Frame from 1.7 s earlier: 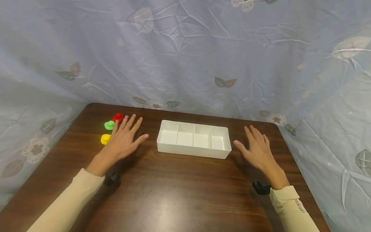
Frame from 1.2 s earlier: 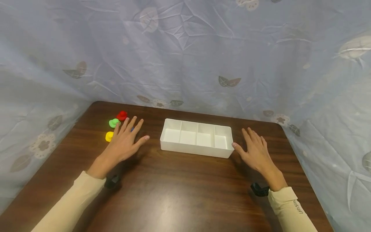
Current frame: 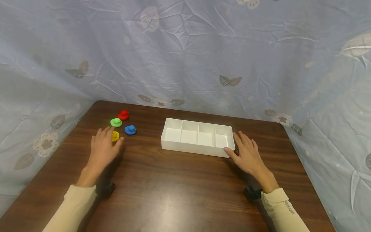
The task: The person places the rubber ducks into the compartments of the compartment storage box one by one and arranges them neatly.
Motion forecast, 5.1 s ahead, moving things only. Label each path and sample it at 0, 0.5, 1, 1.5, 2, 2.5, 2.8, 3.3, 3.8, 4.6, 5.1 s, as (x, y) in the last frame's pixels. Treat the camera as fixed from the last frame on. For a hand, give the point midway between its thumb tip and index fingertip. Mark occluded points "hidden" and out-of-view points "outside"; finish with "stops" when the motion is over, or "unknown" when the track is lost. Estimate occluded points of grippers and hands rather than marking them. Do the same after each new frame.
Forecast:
yellow rubber duck: (115, 137) (115, 137) (113, 136) (114, 134) (115, 134) (114, 133) (115, 131) (122, 128) (127, 124) (138, 122) (150, 121)
left hand: (118, 132) (114, 134) (114, 134) (114, 134) (115, 135) (114, 133) (115, 131) (122, 127) (126, 124) (138, 122) (149, 121)

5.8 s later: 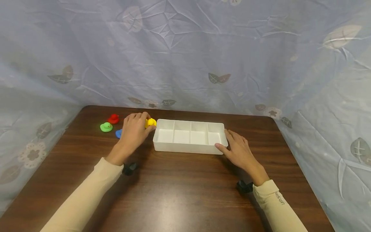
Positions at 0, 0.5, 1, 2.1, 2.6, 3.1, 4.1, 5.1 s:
yellow rubber duck: (151, 123) (165, 123) (180, 126) (209, 131) (215, 133) (218, 134) (215, 140) (214, 141)
left hand: (152, 123) (166, 123) (181, 126) (210, 132) (216, 134) (218, 134) (217, 143) (215, 137)

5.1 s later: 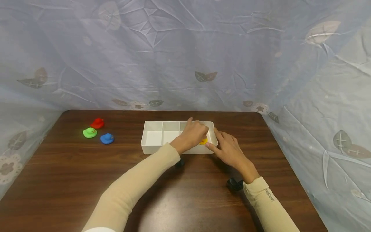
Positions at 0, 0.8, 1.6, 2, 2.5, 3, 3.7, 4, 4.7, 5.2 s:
blue rubber duck: (107, 139) (107, 139) (107, 139) (107, 139) (107, 139) (107, 139) (107, 139) (107, 137) (106, 137) (114, 129)
left hand: (205, 136) (208, 135) (172, 126) (138, 124) (117, 126) (109, 132) (108, 137) (109, 137) (109, 136) (116, 129)

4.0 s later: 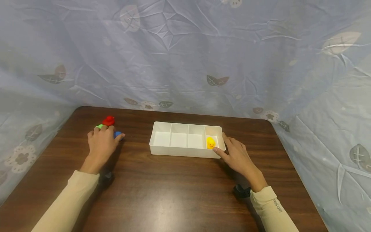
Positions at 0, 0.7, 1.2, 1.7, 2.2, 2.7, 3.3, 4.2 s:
blue rubber duck: (118, 135) (117, 135) (125, 127) (138, 123) (149, 122) (164, 123) (181, 127) (193, 130)
left hand: (119, 135) (119, 134) (127, 127) (140, 123) (151, 122) (166, 124) (183, 127) (194, 132)

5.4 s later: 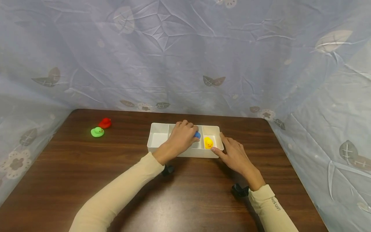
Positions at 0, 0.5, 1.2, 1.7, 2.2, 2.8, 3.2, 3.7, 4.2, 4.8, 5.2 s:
blue rubber duck: (197, 135) (197, 136) (194, 145) (192, 145) stops
left hand: (197, 136) (197, 136) (196, 134) (193, 141) (194, 141) (195, 137) (191, 132) (177, 128) (165, 126) (153, 127) (143, 127)

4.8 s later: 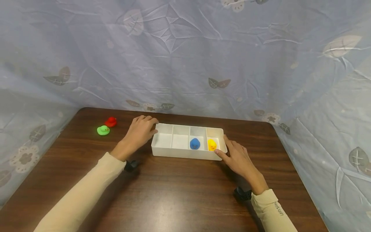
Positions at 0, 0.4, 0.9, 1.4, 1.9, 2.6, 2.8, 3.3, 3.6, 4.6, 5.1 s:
left hand: (157, 127) (148, 127) (135, 127) (120, 128) (107, 126) (104, 128) (104, 129) (104, 129) (103, 130) (106, 127) (102, 129)

